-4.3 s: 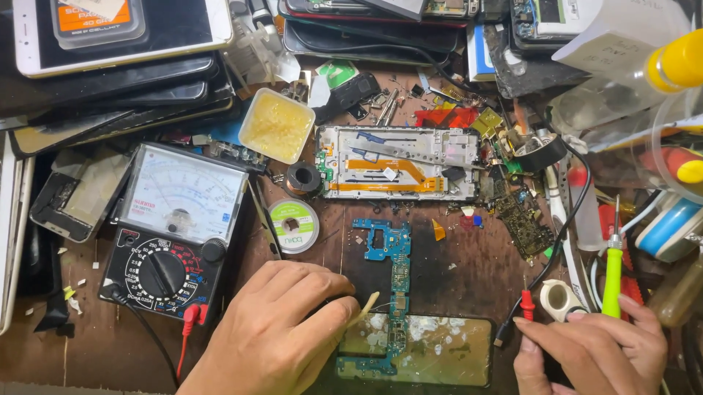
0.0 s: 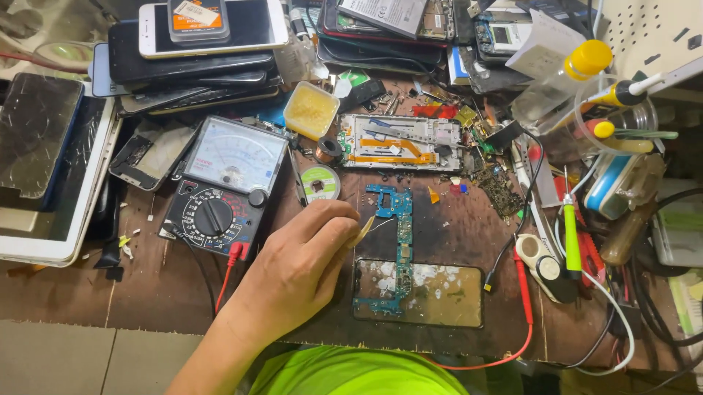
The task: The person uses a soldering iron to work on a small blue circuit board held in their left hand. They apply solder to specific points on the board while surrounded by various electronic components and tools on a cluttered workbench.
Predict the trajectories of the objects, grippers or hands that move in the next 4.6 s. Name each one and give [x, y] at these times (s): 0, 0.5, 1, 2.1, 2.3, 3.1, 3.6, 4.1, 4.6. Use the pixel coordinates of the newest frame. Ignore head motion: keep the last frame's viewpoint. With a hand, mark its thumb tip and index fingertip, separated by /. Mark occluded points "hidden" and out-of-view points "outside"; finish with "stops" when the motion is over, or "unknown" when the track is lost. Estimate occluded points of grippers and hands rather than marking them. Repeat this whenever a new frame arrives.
orange soldering iron: hidden [620, 287] [531, 253] [518, 261] [518, 262] [514, 265] [512, 260] stops
small blue circuit board: [403, 250] [403, 250] [400, 228] stops
thin solder wire: [381, 224] [386, 229] [388, 214] [389, 219] [389, 219] [388, 217] [389, 216] stops
left hand: [349, 237]/[351, 235] [368, 235]/[360, 244] [374, 225]/[365, 234] [373, 228]/[368, 240] [373, 229]/[367, 240] [374, 229]/[369, 235] [372, 227]/[364, 238] stops

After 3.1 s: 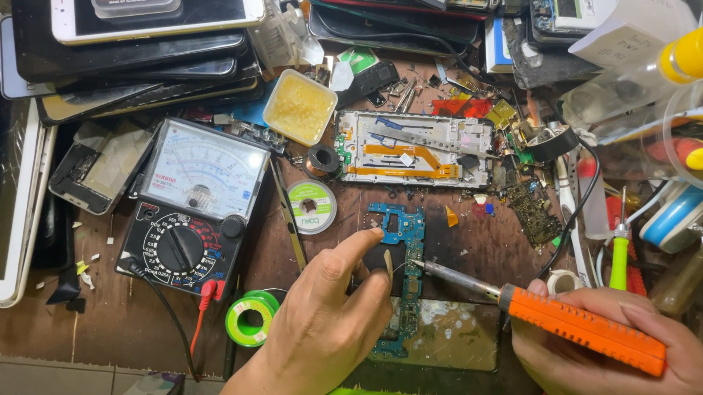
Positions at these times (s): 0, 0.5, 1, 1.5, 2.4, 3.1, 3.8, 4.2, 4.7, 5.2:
small blue circuit board: [413, 280] [414, 281] [411, 281] [412, 281] [411, 281] [414, 311] [412, 317] [416, 309] [415, 304] [413, 303]
thin solder wire: [400, 266] [400, 264] [404, 262] [406, 263] [403, 264] [407, 295] [407, 298] [411, 291] [410, 285] [407, 285]
left hand: [381, 281]/[374, 288] [379, 279]/[368, 292] [388, 279]/[372, 301] [384, 280]/[373, 299] [392, 284]/[371, 305] [391, 309]/[374, 322] [393, 315]/[374, 327] [393, 302]/[376, 316] stops
right hand: [615, 327]/[608, 323] [547, 279]/[591, 333] [630, 320]/[636, 323] [611, 324]/[596, 341] [655, 278]/[656, 300] [551, 301]/[652, 342] [544, 293]/[662, 338] [528, 296]/[654, 332] [523, 289]/[643, 320] [523, 290]/[647, 328]

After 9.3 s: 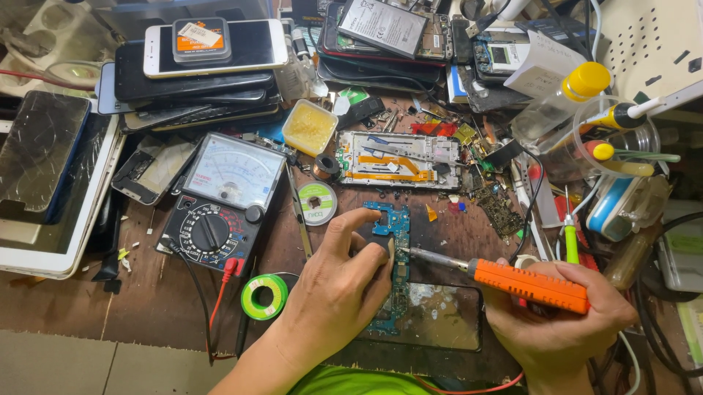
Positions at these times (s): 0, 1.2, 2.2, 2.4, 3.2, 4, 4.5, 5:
right hand: [490, 265]/[565, 266] [484, 266]/[576, 271] [495, 263]/[583, 275] [489, 266]/[580, 274] [486, 267]/[577, 272] [499, 262]/[581, 276] [497, 262]/[579, 275] [487, 268]/[577, 272]

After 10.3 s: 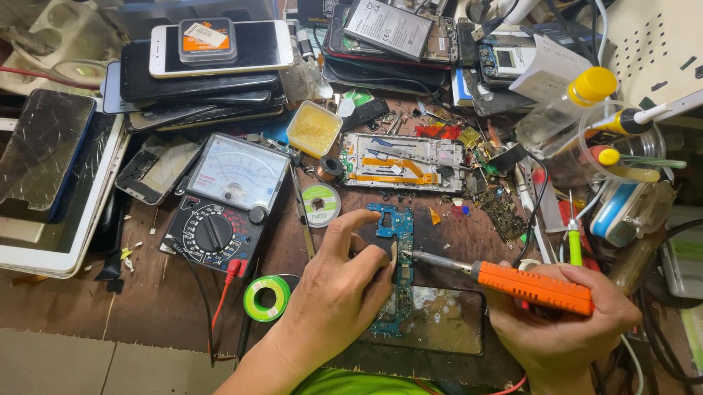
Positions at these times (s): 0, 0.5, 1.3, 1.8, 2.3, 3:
small blue circuit board: [404, 269] [405, 269] [405, 270] [405, 269] [405, 270] [406, 284]
right hand: [488, 269]/[577, 274] [490, 268]/[578, 275] [492, 269]/[582, 278] [487, 270]/[579, 274] [490, 271]/[580, 277] [500, 275]/[600, 272]

